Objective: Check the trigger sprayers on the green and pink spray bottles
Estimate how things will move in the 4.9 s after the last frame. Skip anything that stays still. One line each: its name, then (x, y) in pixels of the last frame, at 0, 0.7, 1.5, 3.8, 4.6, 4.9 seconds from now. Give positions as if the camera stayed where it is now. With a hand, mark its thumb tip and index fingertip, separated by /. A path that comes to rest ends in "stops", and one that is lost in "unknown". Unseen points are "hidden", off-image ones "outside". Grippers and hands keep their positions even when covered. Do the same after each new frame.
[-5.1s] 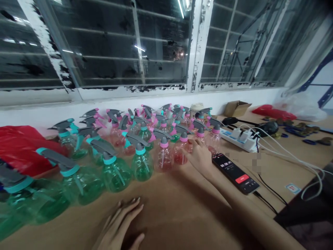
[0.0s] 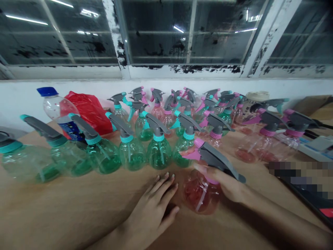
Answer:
pink spray bottle with grey trigger head: (204, 185) (202, 185) (203, 186) (205, 188) (258, 176) (242, 148)
left hand: (176, 207)/(178, 185) (175, 207)/(178, 186) (174, 205)/(179, 186) (174, 206)/(178, 187) (172, 198)/(178, 182) (179, 202)/(189, 184)
right hand: (196, 167)/(187, 161) (188, 167)/(182, 152) (193, 165)/(187, 160) (198, 190)/(194, 163) (261, 174)/(265, 164) (243, 145)/(249, 137)

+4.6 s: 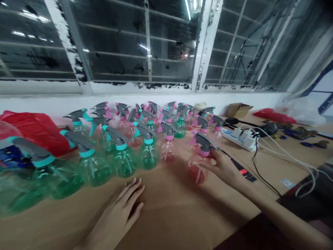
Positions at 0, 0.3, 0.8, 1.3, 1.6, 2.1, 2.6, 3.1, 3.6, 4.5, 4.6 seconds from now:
pink spray bottle with grey trigger head: (200, 164) (191, 146) (185, 142) stops
pink spray bottle with grey trigger head: (201, 133) (201, 133) (201, 133) (200, 138) (203, 139) (187, 184) (156, 211) (155, 201) (154, 197) (163, 195) (164, 195)
left hand: (139, 202)/(145, 186) (146, 203)/(152, 184) (161, 200)/(166, 180) (161, 201)/(166, 180) (161, 200)/(165, 181) (170, 217)/(166, 177) (168, 245)/(156, 189) (151, 245)/(146, 191) (149, 230)/(146, 193) (147, 221)/(147, 192) (147, 221)/(147, 192)
right hand: (197, 161)/(201, 154) (189, 144)/(193, 137) (183, 140)/(188, 130) (201, 128)/(205, 128) (205, 128)/(207, 131) (188, 176)/(191, 173) (141, 218)/(135, 177) (149, 188)/(141, 187) (144, 184)/(139, 175) (156, 180)/(153, 179) (154, 180)/(152, 179)

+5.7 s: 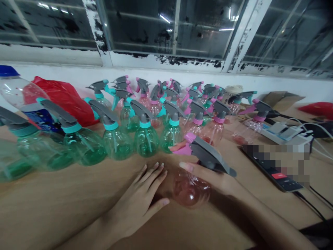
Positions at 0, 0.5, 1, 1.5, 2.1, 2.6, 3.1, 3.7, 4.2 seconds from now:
right hand: (182, 167)/(176, 151) (187, 162)/(187, 166) (183, 163)/(181, 159) (183, 163)/(179, 153) (182, 164)/(179, 157) (180, 165)/(179, 155) (178, 165)/(174, 153) (181, 171)/(178, 164) (185, 196)/(184, 175)

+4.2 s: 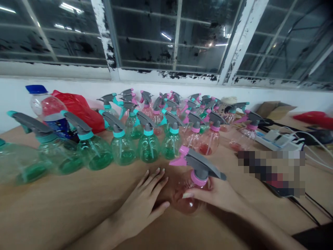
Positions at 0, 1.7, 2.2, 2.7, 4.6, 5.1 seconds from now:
pink spray bottle with grey trigger head: (193, 189) (229, 136) stops
pink spray bottle with grey trigger head: (247, 135) (247, 135) (239, 132) (258, 145) (167, 185) (164, 183)
right hand: (184, 195)/(184, 177) (243, 125)/(243, 124) (247, 121)/(247, 118) (269, 129)/(267, 130) (155, 165)/(152, 168) unknown

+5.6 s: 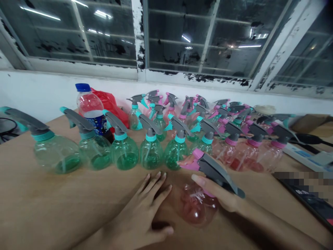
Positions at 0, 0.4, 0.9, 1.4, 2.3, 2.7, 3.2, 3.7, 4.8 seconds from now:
left hand: (170, 232)/(173, 187) (174, 237)/(175, 191) (175, 238)/(176, 192) (173, 236)/(176, 192) stops
right hand: (192, 178)/(187, 172) (194, 177)/(188, 173) (194, 178)/(185, 162) (195, 176)/(188, 172) (194, 178)/(186, 158) (194, 177)/(187, 170) (194, 178)/(189, 166) (193, 178)/(186, 160) (194, 181)/(188, 162)

